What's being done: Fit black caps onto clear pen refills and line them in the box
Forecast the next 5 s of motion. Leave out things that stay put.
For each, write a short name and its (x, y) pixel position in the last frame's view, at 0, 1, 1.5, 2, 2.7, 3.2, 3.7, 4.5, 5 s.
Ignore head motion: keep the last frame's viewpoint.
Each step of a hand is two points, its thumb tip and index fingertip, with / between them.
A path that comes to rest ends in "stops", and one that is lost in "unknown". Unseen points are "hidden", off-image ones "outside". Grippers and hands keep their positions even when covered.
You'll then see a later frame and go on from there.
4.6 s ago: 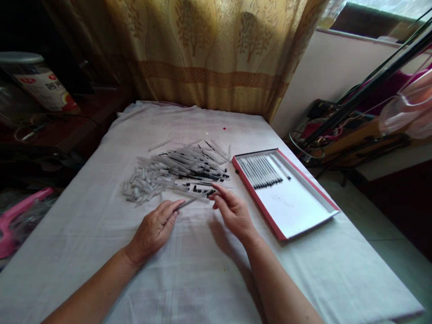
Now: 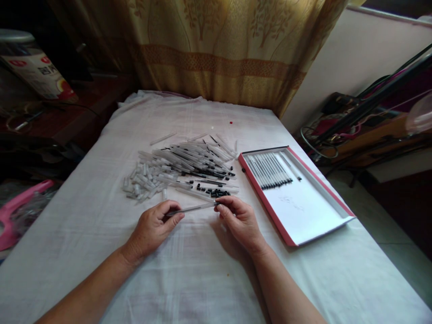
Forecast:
clear pen barrel: (192, 208) (193, 216) (203, 208) (203, 208) (197, 215) (244, 183) (292, 162) (286, 166) (285, 167)
clear pen cap: hidden hidden hidden (177, 207) (183, 216) (226, 183) (279, 156) hidden hidden
left hand: (182, 213)/(181, 212) (184, 217)/(182, 216) (157, 197)/(167, 193) (174, 208)/(176, 206) (183, 219)/(188, 216) (183, 212)/(185, 195) (179, 207)/(182, 193) stops
right hand: (218, 207)/(214, 203) (208, 217)/(204, 210) (215, 210)/(210, 208) (217, 208)/(212, 207) (211, 215)/(204, 216) (251, 190)/(245, 187) (290, 165)/(289, 163) (287, 168)/(282, 162) (288, 166)/(283, 160)

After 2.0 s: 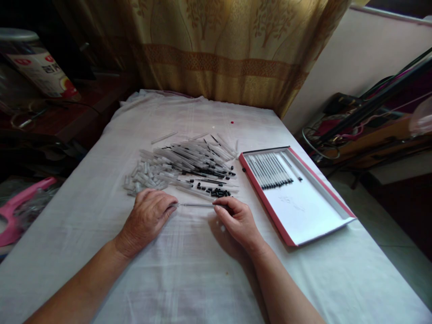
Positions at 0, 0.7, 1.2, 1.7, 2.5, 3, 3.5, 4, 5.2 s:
clear pen barrel: (203, 206) (197, 213) (242, 182) (292, 162) (286, 166) stops
clear pen cap: (177, 205) (182, 215) (226, 182) (280, 156) hidden hidden hidden hidden hidden
clear pen barrel: (198, 195) (198, 195) (198, 195) (198, 195) (198, 195) (198, 195) (197, 195) (193, 209) (181, 195)
left hand: (174, 206)/(176, 204) (183, 217)/(188, 214) (182, 210)/(185, 194) (179, 205)/(182, 192) (179, 205)/(184, 194) (180, 205)/(184, 195) (183, 209)/(182, 214) (182, 213)/(188, 204) (170, 200)/(174, 195)
right hand: (217, 207)/(212, 206) (210, 214)/(204, 215) (251, 190)/(245, 186) (291, 165)/(290, 163) (287, 168)/(282, 162) (289, 166)/(284, 160) (211, 201)/(211, 201) (212, 209)/(207, 210) (256, 185)/(252, 185)

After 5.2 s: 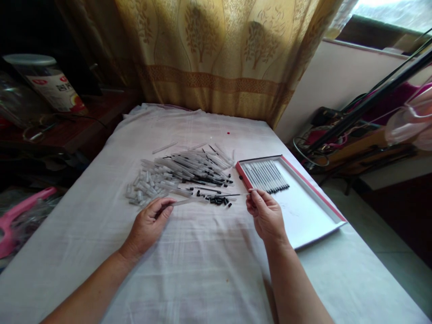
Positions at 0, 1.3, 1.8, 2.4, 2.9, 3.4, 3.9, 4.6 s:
clear pen barrel: (182, 202) (187, 218) (188, 209) (195, 213) stops
thin black ink refill: (235, 194) (192, 218) hidden hidden hidden hidden hidden hidden
small black end cap: (229, 205) (229, 205) (231, 204) (220, 210) (218, 210) (218, 211) stops
left hand: (172, 207)/(175, 203) (186, 223)/(188, 219) (180, 217)/(181, 213) (182, 218)/(183, 214) stops
right hand: (252, 191)/(249, 191) (203, 218)/(198, 202) (231, 206)/(231, 202) (222, 212)/(212, 207) (220, 213)/(214, 207) (220, 214)/(214, 211) (218, 214)/(213, 213) (217, 214)/(215, 218)

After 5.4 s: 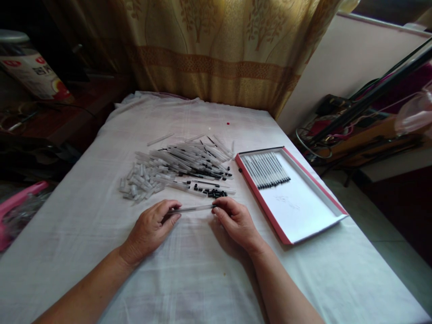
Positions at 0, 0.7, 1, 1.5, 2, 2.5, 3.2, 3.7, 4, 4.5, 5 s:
clear pen barrel: (191, 209) (191, 209) (189, 209) (191, 207) (188, 208) (190, 210) (189, 212) (193, 207) (194, 211) (203, 203) (195, 211)
clear pen cap: hidden hidden hidden hidden hidden hidden hidden hidden hidden (167, 204) (175, 210)
left hand: (179, 215)/(180, 207) (179, 216)/(181, 211) (179, 215)/(179, 209) (178, 214)/(181, 210) (176, 212)/(176, 210) (177, 213)/(177, 211) (177, 214)/(177, 210) (150, 195)/(145, 190) (148, 195)/(147, 192) (164, 206)/(166, 202) (174, 212)/(176, 209)
right hand: (215, 210)/(212, 207) (214, 208)/(212, 205) (214, 209)/(211, 205) (214, 208)/(211, 205) (212, 209)/(210, 213) (213, 208)/(217, 223) (206, 213)/(202, 208) (209, 211)/(205, 209) (210, 210)/(205, 208) (221, 202)/(217, 201) (213, 212)/(207, 210)

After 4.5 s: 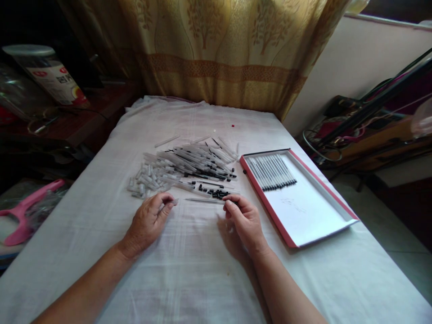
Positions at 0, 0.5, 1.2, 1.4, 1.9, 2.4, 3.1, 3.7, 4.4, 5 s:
clear pen barrel: (208, 202) (200, 209) (196, 214) (196, 214) (263, 170) (291, 163) (289, 167) stops
clear pen cap: (173, 202) (181, 209) (182, 214) (182, 214) (252, 165) (285, 159) hidden hidden hidden hidden
clear pen barrel: hidden hidden hidden hidden hidden hidden (195, 191) (192, 191) (193, 210) (188, 200)
left hand: (171, 204)/(172, 201) (179, 210)/(182, 208) (185, 212)/(183, 212) (185, 212)/(184, 212) (183, 207)/(183, 199) (182, 208)/(185, 207) (183, 209)/(186, 208) (183, 210)/(187, 209) (186, 216)/(192, 205) (177, 207)/(181, 203)
right hand: (226, 202)/(222, 201) (217, 211)/(211, 210) (209, 215)/(201, 216) (210, 215)/(202, 216) (270, 178)/(266, 174) (297, 170)/(294, 167) (294, 172)/(291, 167) (206, 192)/(204, 191) (211, 212)/(206, 212) (233, 187)/(230, 187)

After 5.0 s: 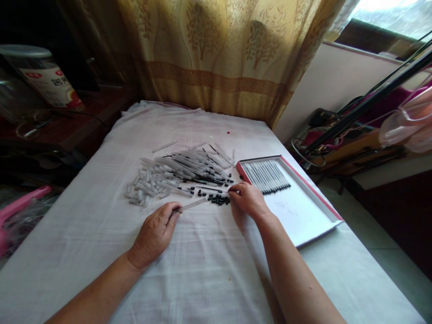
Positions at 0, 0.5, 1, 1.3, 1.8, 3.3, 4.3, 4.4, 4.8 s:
clear pen barrel: (189, 206) (187, 205) (183, 204) (185, 205) (195, 211) stops
thin black ink refill: (212, 189) (223, 193) (239, 198) (225, 199) (199, 212) hidden hidden hidden hidden
left hand: (178, 214)/(181, 209) (176, 212)/(178, 205) (171, 210)/(174, 204) (173, 210)/(176, 205) (184, 220)/(187, 213) stops
right hand: (231, 192)/(228, 192) (236, 192)/(234, 194) (256, 189)/(254, 191) (253, 191)/(251, 192) (217, 207)/(214, 204) (216, 211)/(212, 207) (216, 214)/(214, 218) (216, 215)/(213, 213) (216, 216)/(213, 211)

